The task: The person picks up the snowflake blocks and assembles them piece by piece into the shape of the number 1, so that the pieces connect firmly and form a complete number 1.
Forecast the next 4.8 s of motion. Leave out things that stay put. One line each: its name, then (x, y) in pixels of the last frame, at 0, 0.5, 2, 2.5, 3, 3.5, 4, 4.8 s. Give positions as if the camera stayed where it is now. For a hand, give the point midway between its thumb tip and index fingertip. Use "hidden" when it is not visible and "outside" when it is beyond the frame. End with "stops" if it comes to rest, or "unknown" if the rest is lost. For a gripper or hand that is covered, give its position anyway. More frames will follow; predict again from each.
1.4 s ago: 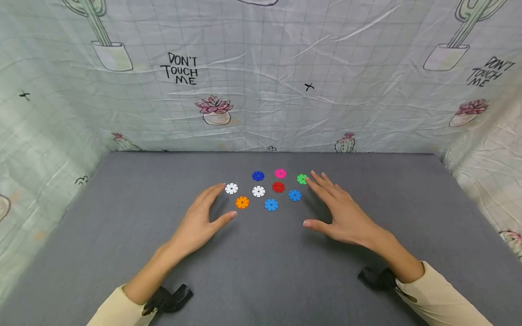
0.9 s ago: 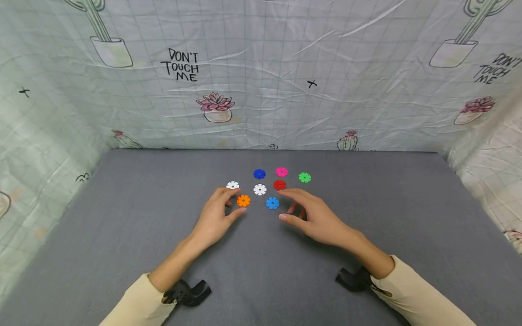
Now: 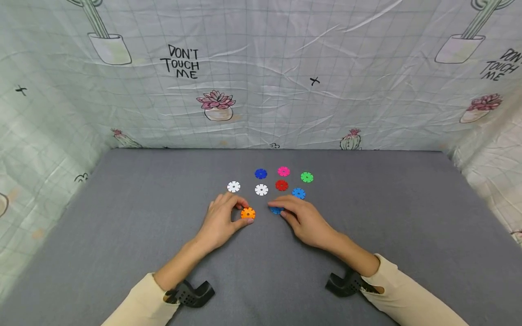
orange snowflake block: (248, 214) (252, 217) (258, 218) (260, 222) (262, 224) (261, 223) (260, 220) (255, 228)
light blue snowflake block: (276, 209) (279, 214) (272, 218) (271, 220) (271, 225) (271, 223) (271, 221) (266, 227)
left hand: (249, 215) (253, 217) (256, 218) (258, 224) (258, 229) (259, 228) (259, 223) (262, 233)
right hand: (272, 210) (274, 214) (270, 215) (269, 217) (269, 221) (268, 220) (272, 217) (269, 224)

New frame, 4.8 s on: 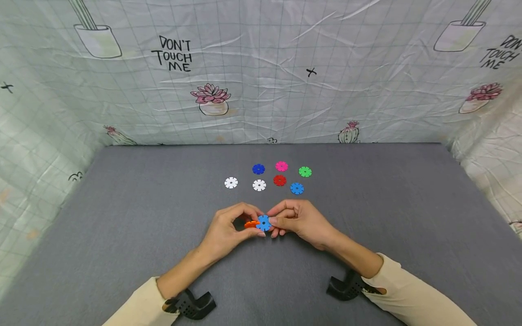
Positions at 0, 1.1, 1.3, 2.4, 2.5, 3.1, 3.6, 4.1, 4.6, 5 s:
light blue snowflake block: (297, 188) (297, 188) (297, 188) (299, 188) (298, 187) (286, 195) (278, 207) (275, 212) (274, 215) (273, 217)
right hand: (267, 220) (295, 188) (294, 189) (296, 187) (296, 186) (284, 194) (276, 206) (273, 213) (271, 216) (270, 218)

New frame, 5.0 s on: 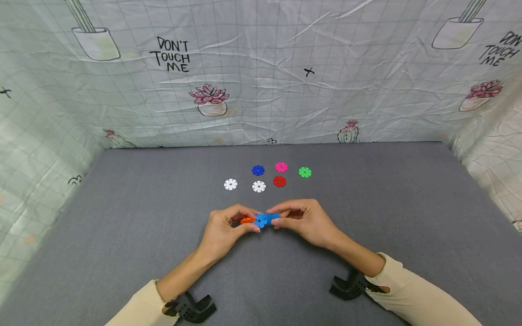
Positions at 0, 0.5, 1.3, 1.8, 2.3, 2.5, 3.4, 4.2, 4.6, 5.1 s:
right hand: (270, 219) (269, 222) (270, 218) (275, 213) (270, 218) (274, 213) (304, 170) (303, 172) (303, 171) (296, 181)

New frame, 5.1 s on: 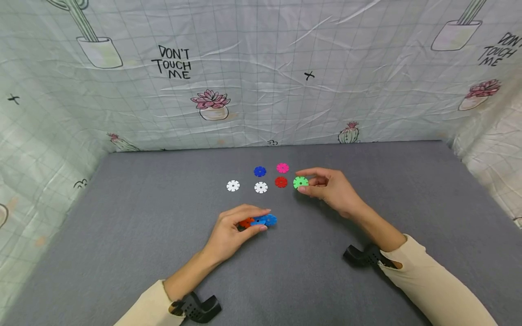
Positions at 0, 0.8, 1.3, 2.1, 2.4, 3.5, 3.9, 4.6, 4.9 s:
green snowflake block: (301, 183) (287, 212) (284, 217) (283, 223) (283, 224) (282, 226) (280, 225) (276, 225) (273, 228)
right hand: (297, 183) (283, 214) (281, 219) (280, 223) (279, 225) (278, 227) (276, 225) (279, 218) (276, 220)

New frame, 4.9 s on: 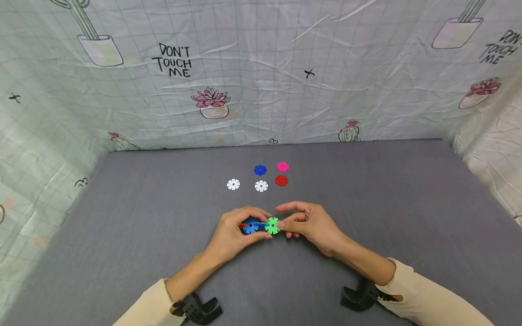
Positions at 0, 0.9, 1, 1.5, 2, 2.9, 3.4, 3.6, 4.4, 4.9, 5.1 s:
red snowflake block: (281, 181) (281, 181) (281, 181) (281, 181) (281, 180) (286, 182) (284, 192) (285, 196) (286, 214) (282, 222) (282, 222)
right hand: (276, 218) (282, 199) (283, 192) (279, 179) (278, 179) (281, 179) (282, 189) (283, 194) (284, 214) (280, 222) (279, 223)

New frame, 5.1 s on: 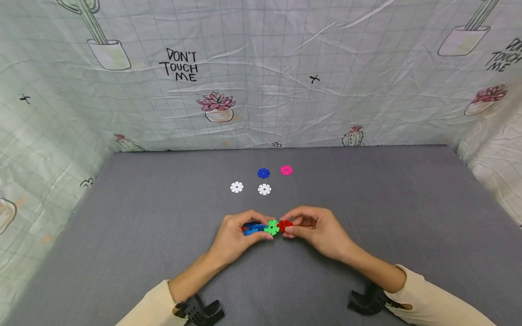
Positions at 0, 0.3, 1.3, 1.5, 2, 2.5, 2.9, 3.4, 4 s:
red snowflake block: (285, 226) (284, 228) (282, 224) (281, 221) (278, 225) (278, 223) stops
left hand: (268, 233) (268, 234) (269, 231) (269, 229) (272, 230) (272, 228) (270, 222) stops
right hand: (283, 227) (281, 230) (281, 225) (286, 220) (284, 226) (283, 224) (288, 201) (289, 172) (283, 168)

